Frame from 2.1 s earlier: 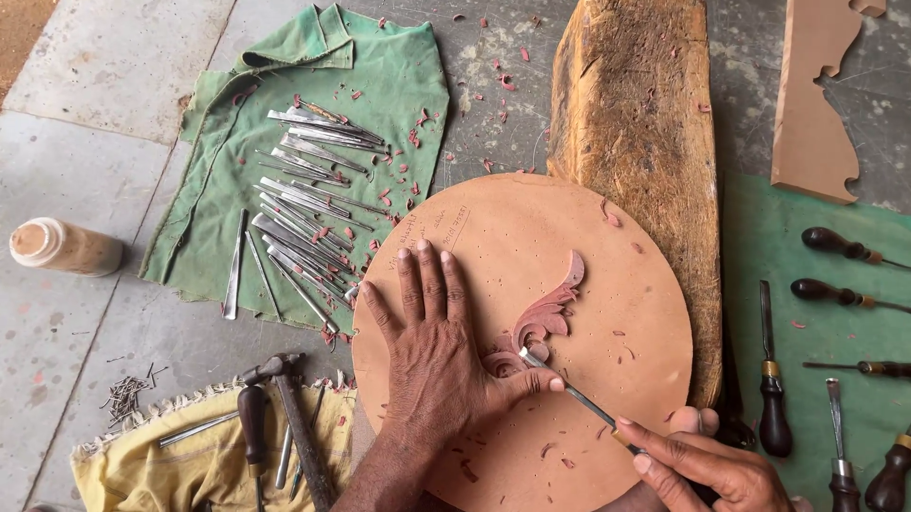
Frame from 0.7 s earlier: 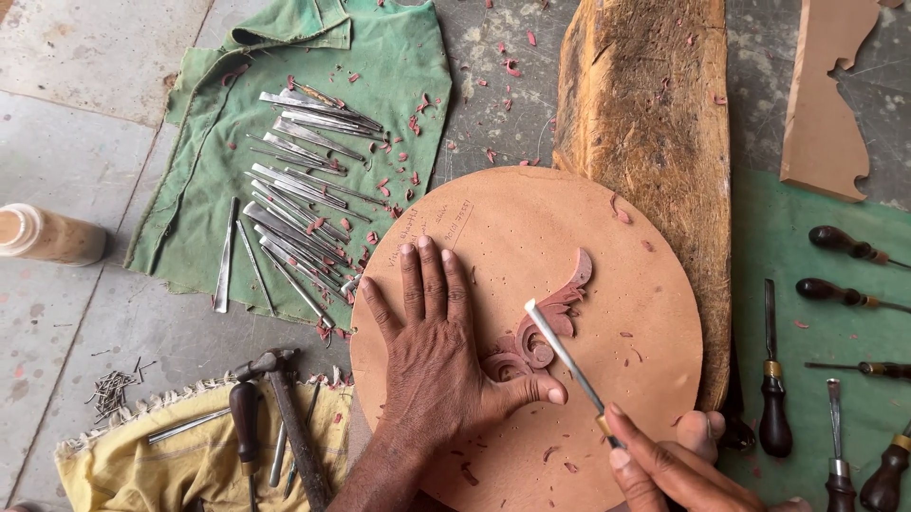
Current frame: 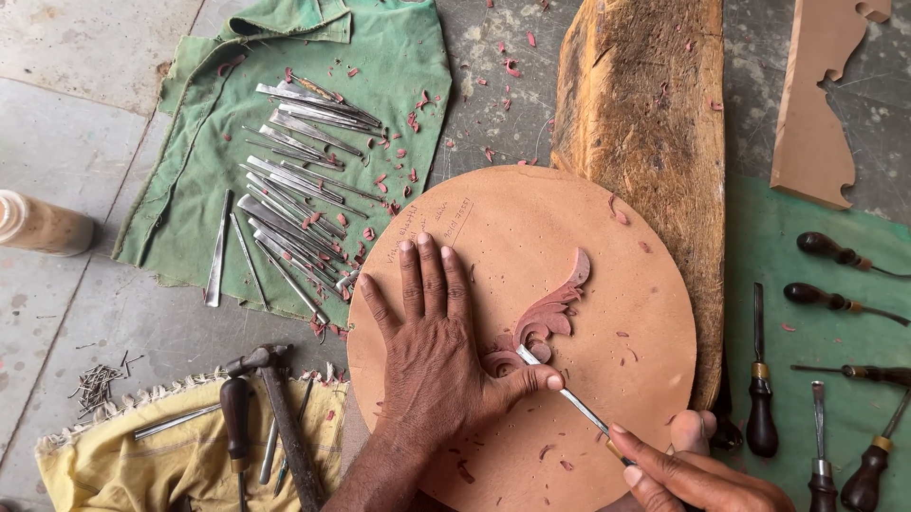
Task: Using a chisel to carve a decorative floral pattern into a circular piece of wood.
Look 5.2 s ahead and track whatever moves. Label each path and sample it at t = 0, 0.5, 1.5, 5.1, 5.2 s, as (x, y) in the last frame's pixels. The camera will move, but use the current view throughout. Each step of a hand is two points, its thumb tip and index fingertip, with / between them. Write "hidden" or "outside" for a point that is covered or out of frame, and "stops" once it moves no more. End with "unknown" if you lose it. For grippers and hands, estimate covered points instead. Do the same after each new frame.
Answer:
wood-handled chisel with brass ferrule: (598, 424) (574, 414) (589, 426) (580, 423) (580, 424)
left hand: (562, 391)/(438, 254) (551, 369)/(439, 252) (558, 381)/(438, 254) (551, 370)/(446, 253) (551, 374)/(446, 254)
right hand: (635, 477)/(626, 440) (620, 492)/(608, 461) (630, 497)/(610, 449) (603, 458)/(604, 436) (602, 458)/(604, 435)

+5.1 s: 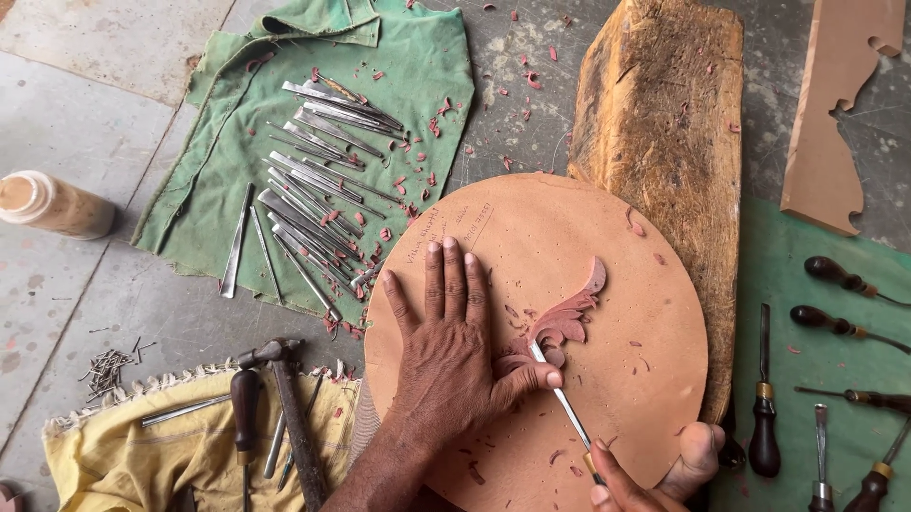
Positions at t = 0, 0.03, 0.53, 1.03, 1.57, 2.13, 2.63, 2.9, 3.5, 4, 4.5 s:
wood-handled chisel with brass ferrule: (581, 434) (581, 434) (576, 422) (576, 424) (583, 431) (584, 424) (577, 421) (584, 431) (580, 421) (577, 413) (577, 410)
left hand: (560, 378)/(461, 257) (560, 383)/(461, 258) (557, 369)/(461, 257) (560, 371)/(462, 256) (561, 379)/(462, 256) (560, 376)/(461, 255) (558, 373)/(460, 256) (557, 378)/(462, 256) (559, 365)/(460, 253) (559, 359)/(458, 256) (557, 355)/(456, 256)
right hand: (603, 470)/(605, 447) (602, 469)/(605, 447) (595, 471)/(596, 448) (584, 481)/(588, 446) (605, 468)/(608, 437) (612, 488)/(610, 455) (595, 478)/(606, 440) (594, 471)/(603, 436) unknown

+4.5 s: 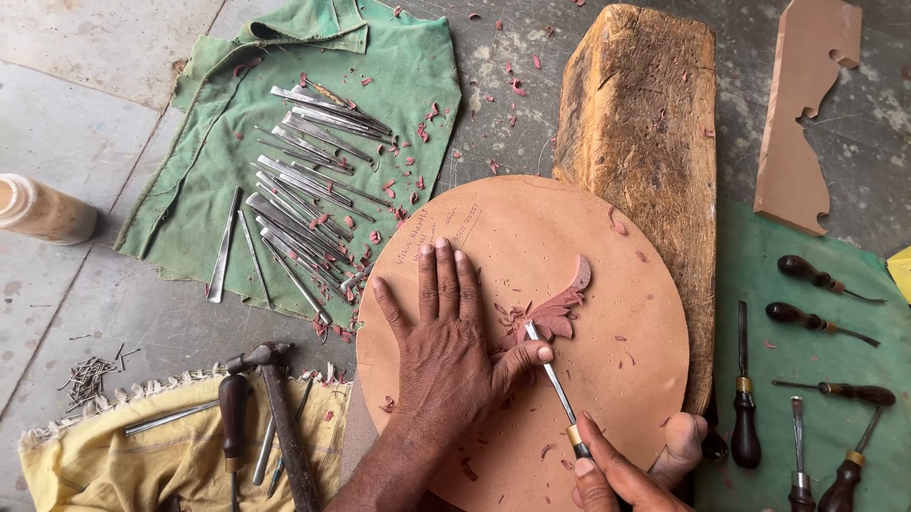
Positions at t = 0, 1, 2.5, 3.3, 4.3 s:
wood-handled chisel with brass ferrule: (568, 410) (568, 392) (571, 407) (638, 407) (631, 414)
round wooden board with floral carving: (522, 344) (521, 342) (526, 342) (525, 352) (566, 320)
left hand: (553, 354)/(452, 257) (552, 344)/(451, 254) (555, 358)/(447, 240) (478, 261)/(420, 190) (524, 287)/(468, 203)
right hand: (590, 464)/(591, 429) (589, 440)/(595, 410) (589, 455)/(592, 420) (658, 475)/(661, 430) (656, 466)/(654, 432)

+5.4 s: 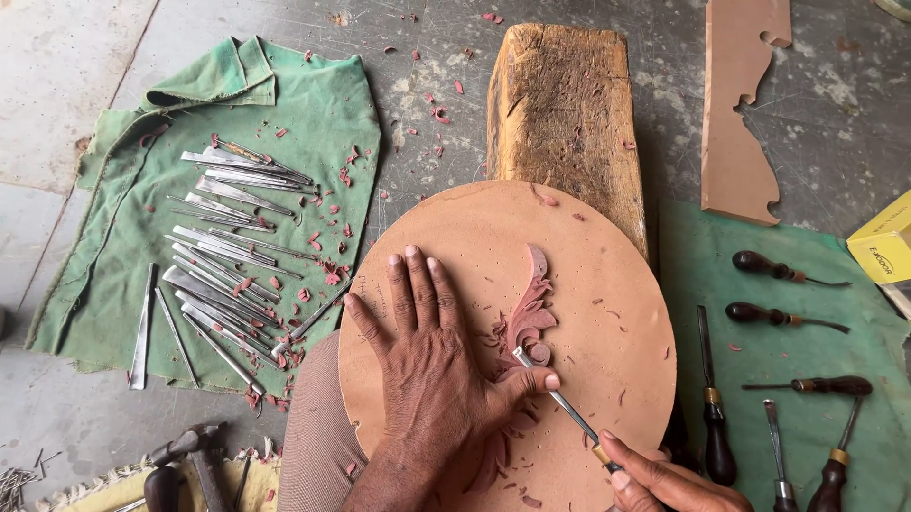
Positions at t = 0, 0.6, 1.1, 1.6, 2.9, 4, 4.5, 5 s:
wood-handled chisel with brass ferrule: (589, 431) (581, 427) (577, 425) (578, 429) (589, 428) (573, 401) (572, 397) (568, 391)
left hand: (555, 384)/(420, 265) (553, 374)/(423, 263) (552, 373)/(425, 264) (550, 373)/(425, 264) (548, 388)/(426, 246) (544, 355)/(428, 245) stops
right hand: (624, 481)/(613, 443) (605, 467)/(601, 432) (599, 469)/(595, 436) (602, 474)/(597, 435) (614, 472)/(609, 432) (592, 451)/(597, 417) (593, 448)/(598, 412) (587, 440)/(594, 406)

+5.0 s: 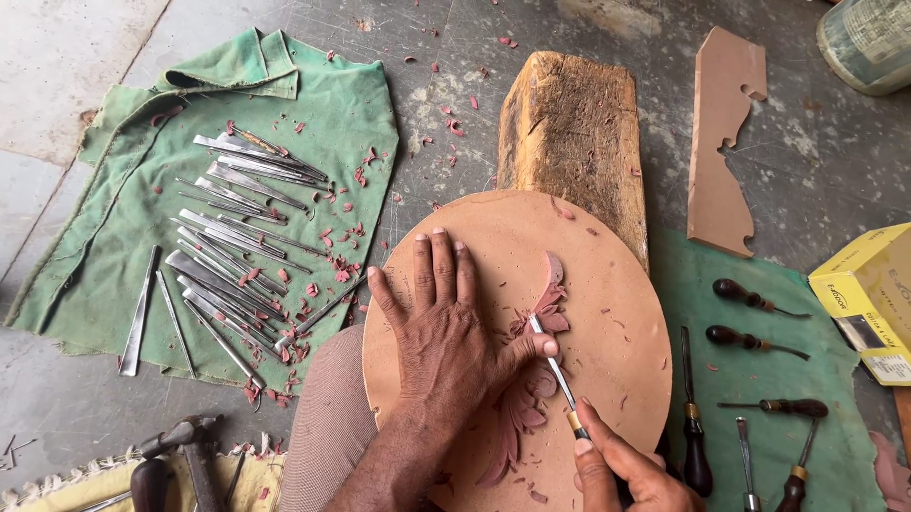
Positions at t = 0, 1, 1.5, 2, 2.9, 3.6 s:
wood-handled chisel with brass ferrule: (569, 398) (567, 392) (569, 392) (584, 382) (568, 425) (572, 420)
left hand: (560, 354)/(452, 247) (558, 350)/(452, 248) (561, 350)/(453, 249) (564, 366)/(453, 248) (565, 379)/(452, 250) (564, 368)/(454, 250)
right hand: (586, 446)/(593, 414) (583, 440)/(589, 410) (586, 444)/(588, 411) (596, 434)/(598, 396) (583, 468)/(585, 434) (584, 463)/(589, 429)

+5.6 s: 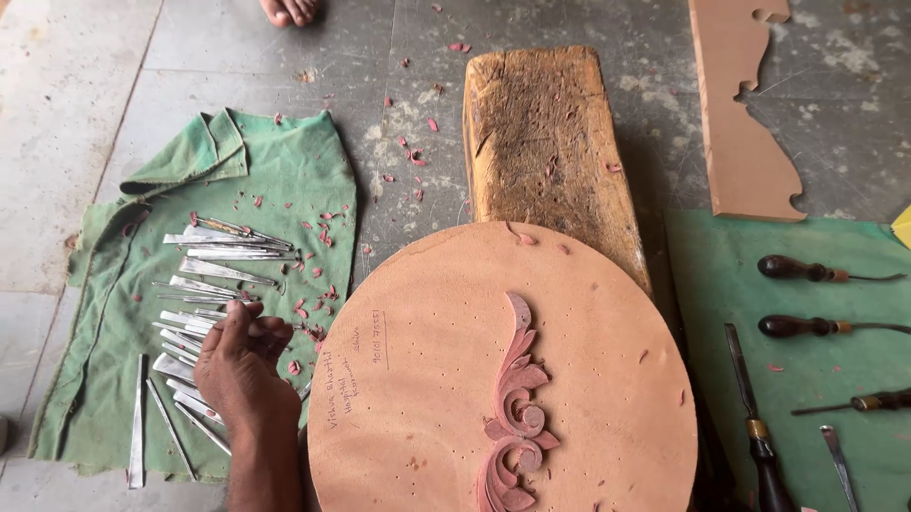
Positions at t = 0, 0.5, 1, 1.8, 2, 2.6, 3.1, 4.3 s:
round wooden board with floral carving: (503, 405) (503, 405) (503, 405) (503, 405) (503, 405) (492, 376) (482, 392) (507, 425)
left hand: (232, 303)/(252, 310) (234, 363)/(255, 357) outside outside outside (359, 409)/(314, 371) (374, 504)/(317, 482) outside/(491, 382)

